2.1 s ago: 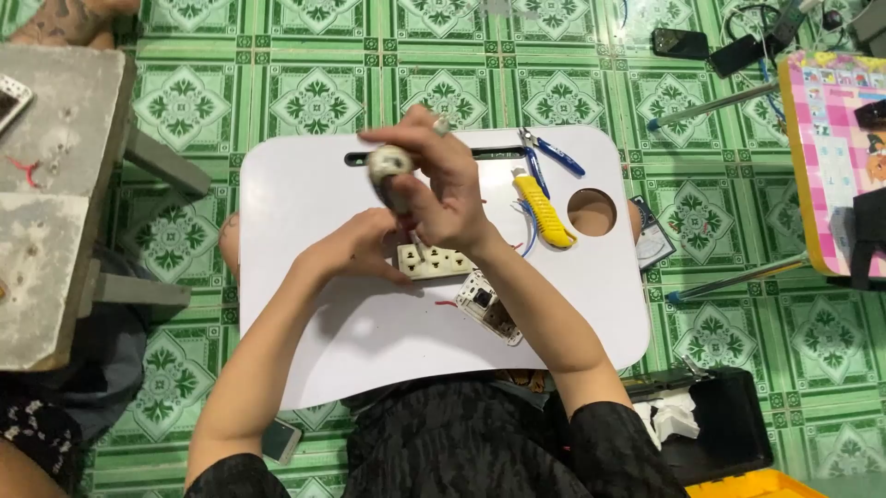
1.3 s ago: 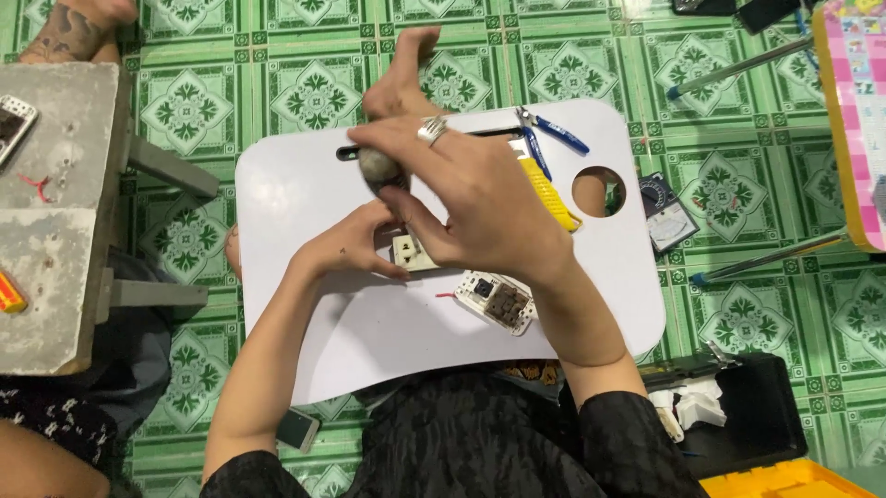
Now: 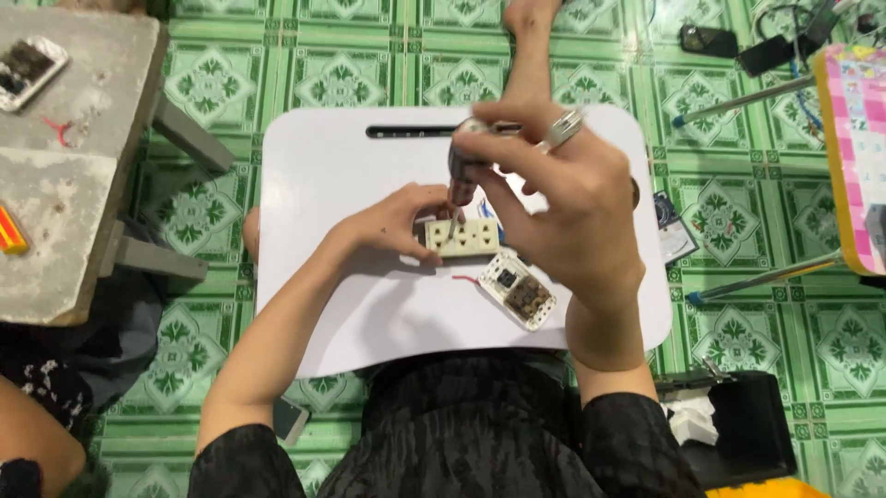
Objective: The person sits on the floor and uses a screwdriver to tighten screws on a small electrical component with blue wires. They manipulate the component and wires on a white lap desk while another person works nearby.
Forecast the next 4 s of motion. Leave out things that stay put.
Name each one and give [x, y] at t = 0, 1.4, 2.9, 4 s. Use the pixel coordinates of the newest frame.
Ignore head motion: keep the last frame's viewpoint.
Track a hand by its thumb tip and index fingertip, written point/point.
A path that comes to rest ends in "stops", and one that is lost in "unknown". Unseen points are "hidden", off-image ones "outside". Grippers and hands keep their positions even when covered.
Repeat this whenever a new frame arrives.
screwdriver with stars-and-stripes handle: [462, 180] [490, 180] [468, 192] [462, 195]
left hand: [443, 264]/[464, 219] [463, 236]/[460, 231] [455, 223]/[457, 225] [466, 229]/[456, 206]
right hand: [476, 154]/[464, 140] [453, 169]/[439, 138] [444, 196]/[433, 169] [438, 201]/[427, 167]

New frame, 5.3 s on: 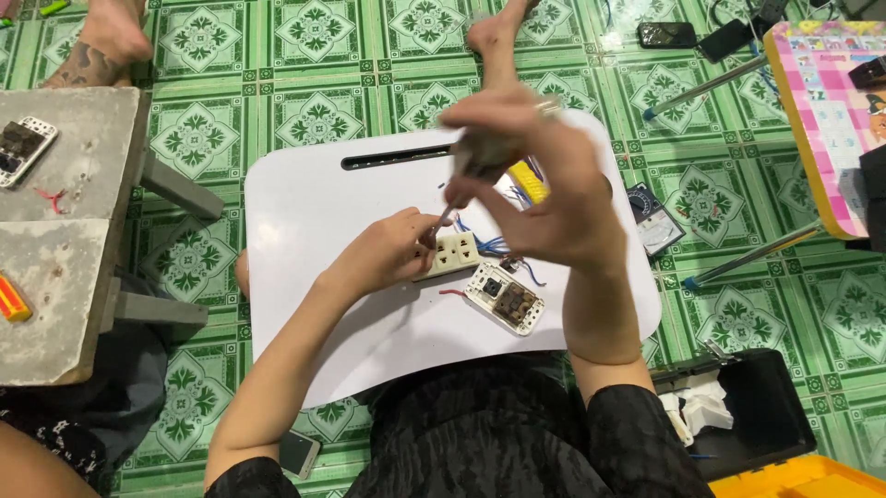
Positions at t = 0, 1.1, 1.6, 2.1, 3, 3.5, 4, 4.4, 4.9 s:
screwdriver with stars-and-stripes handle: [462, 187] [577, 176] [568, 159] [466, 224] [766, 216] [762, 216] [760, 215] [758, 215] [751, 214]
cream three-outlet socket cover: [448, 253] [444, 263] [451, 256] [451, 254] [449, 256] [445, 252] [405, 211] [399, 214] [397, 217]
left hand: [423, 257]/[447, 227] [439, 303]/[441, 229] [463, 282]/[441, 242] [467, 276]/[450, 237] [464, 280]/[438, 241] [467, 281]/[441, 234] [426, 227]/[408, 189] [417, 225]/[398, 195] [418, 227]/[396, 198]
right hand: [449, 173]/[449, 122] [585, 143]/[656, 87] [567, 128]/[618, 66] [537, 159]/[554, 116] outside outside [885, 116]/outside [867, 111]/outside [837, 101]/outside

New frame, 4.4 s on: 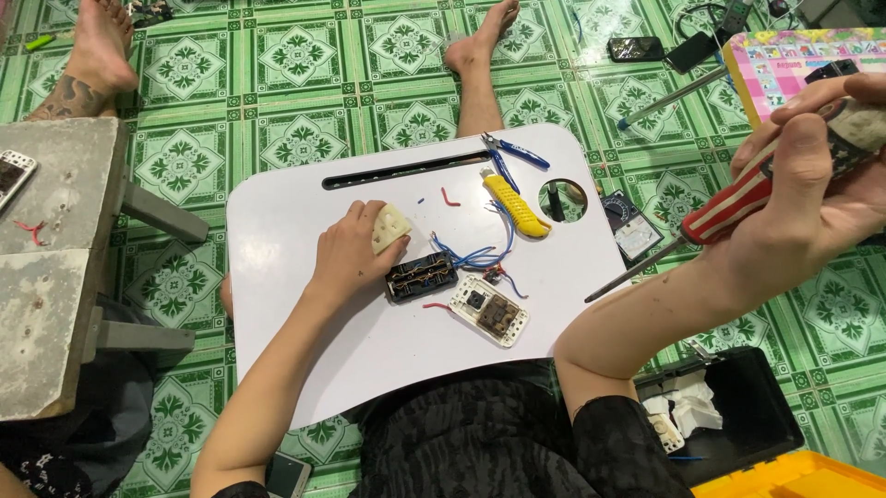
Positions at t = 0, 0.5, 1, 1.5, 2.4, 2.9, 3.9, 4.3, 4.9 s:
screwdriver with stars-and-stripes handle: [720, 214] [715, 215] [655, 187] [662, 189] [643, 194] stops
left hand: [403, 239]/[384, 211] [405, 242]/[382, 214] [406, 246]/[390, 216] [373, 231]/[398, 205] [437, 297]/[441, 253] stops
right hand: [809, 113]/[829, 97] [782, 105]/[826, 94] [644, 92]/[693, 59] [655, 95]/[705, 66] [628, 104]/[674, 68] stops

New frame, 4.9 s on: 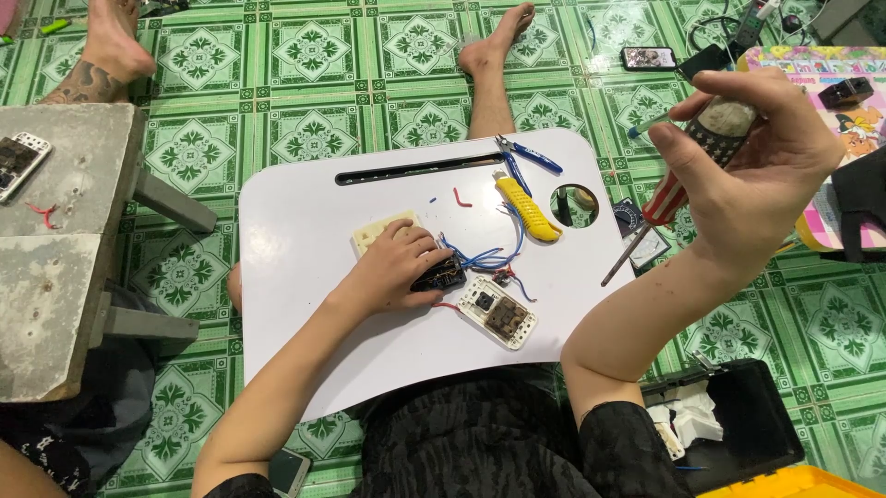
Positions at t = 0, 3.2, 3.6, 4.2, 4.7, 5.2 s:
screwdriver with stars-and-stripes handle: [664, 202] hidden [550, 154] [468, 232] stops
black socket base with blue wires: [438, 274] [426, 262] [389, 219] [360, 199] stops
left hand: [444, 295]/[449, 252] [451, 281]/[437, 236] [392, 192]/[410, 190] [348, 173]/[369, 160] [351, 173]/[357, 147] [356, 173]/[355, 143]
right hand: [654, 112]/[703, 78] [695, 115]/[692, 107] [583, 164]/[563, 166] [497, 250]/[466, 220] stops

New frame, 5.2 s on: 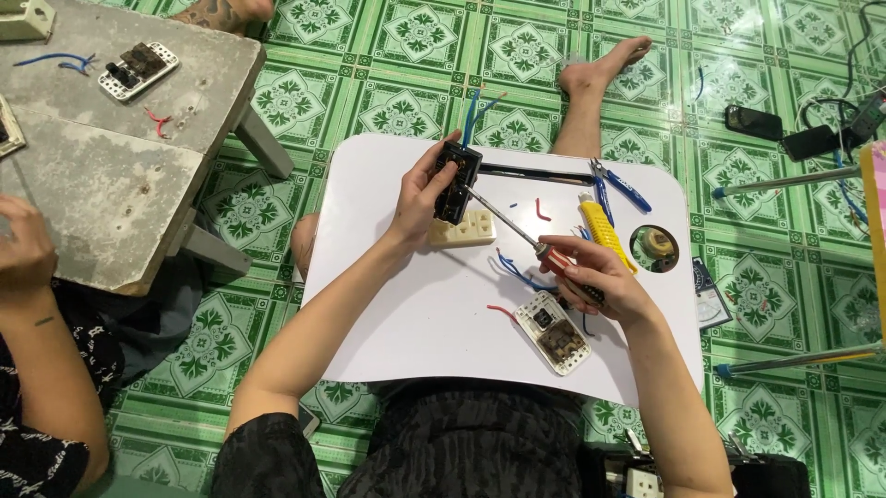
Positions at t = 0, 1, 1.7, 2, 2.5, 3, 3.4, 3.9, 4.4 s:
screwdriver with stars-and-stripes handle: [541, 250] [543, 253] [542, 253] [542, 256] [538, 242] [539, 240] [535, 243] [537, 232] [541, 226]
black socket base with blue wires: [454, 183] [456, 181] [455, 178] [454, 182] [457, 178] [455, 173] [451, 173] [444, 168] [443, 170]
left hand: [452, 162]/[457, 133] [465, 180]/[472, 135] [464, 181]/[476, 128] [465, 185]/[478, 133] [465, 179]/[474, 128] [463, 175]/[470, 124] [456, 174]/[457, 126] [448, 165]/[445, 115] [436, 164]/[444, 113]
right hand: [569, 270]/[543, 239] [573, 276]/[545, 249] [567, 273]/[540, 246] [562, 274]/[543, 246] [547, 263]/[542, 233] [553, 259]/[542, 241] [557, 269]/[544, 244] [562, 252]/[556, 233] [577, 250]/[584, 219]

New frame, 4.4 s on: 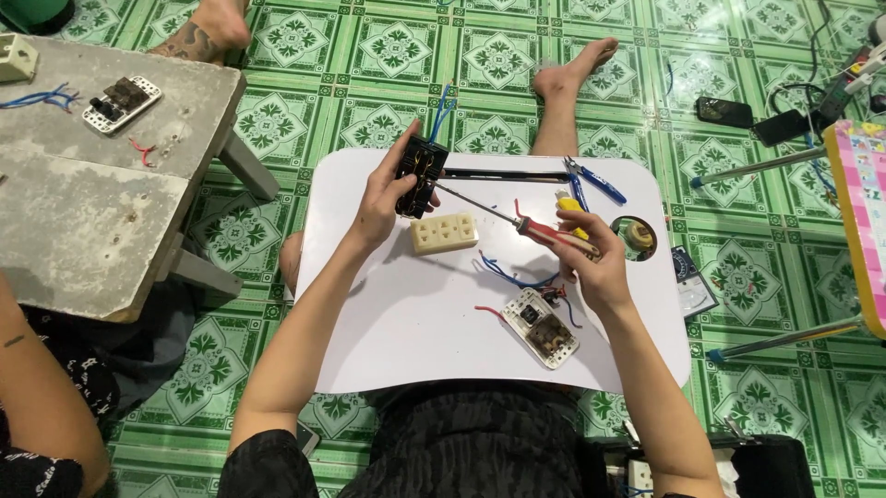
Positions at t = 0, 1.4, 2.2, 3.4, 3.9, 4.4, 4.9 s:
left hand: [412, 170]/[416, 122] [428, 188]/[425, 128] [433, 191]/[432, 136] [440, 196]/[438, 134] [440, 197]/[435, 126] [440, 205]/[435, 127] [435, 205]/[434, 126]
right hand: [556, 244]/[561, 214] [561, 239]/[563, 214] [567, 230]/[555, 221] [578, 228]/[571, 208] stops

